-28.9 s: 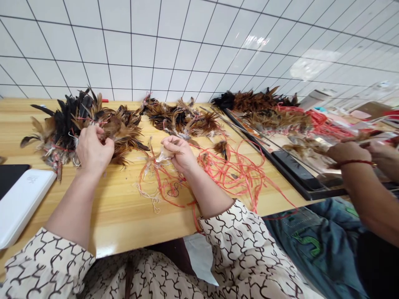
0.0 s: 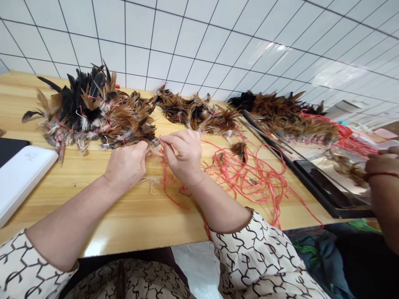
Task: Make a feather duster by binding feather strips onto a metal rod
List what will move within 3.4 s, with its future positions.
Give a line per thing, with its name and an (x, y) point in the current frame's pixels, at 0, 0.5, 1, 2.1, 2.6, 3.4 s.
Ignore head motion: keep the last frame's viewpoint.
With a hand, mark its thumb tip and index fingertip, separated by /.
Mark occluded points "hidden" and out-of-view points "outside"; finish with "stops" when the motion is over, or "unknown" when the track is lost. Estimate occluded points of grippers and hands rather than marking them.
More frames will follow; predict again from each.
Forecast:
left hand: (142, 151)/(142, 155) (141, 153)/(143, 156) (148, 155)/(149, 162) (143, 154)/(143, 158) (140, 153)/(141, 158) (154, 153)/(159, 145)
right hand: (162, 139)/(158, 142) (159, 145)/(158, 149) (163, 145)/(160, 146) (150, 152)/(147, 147) (152, 151)/(159, 162) (149, 149)/(155, 159)

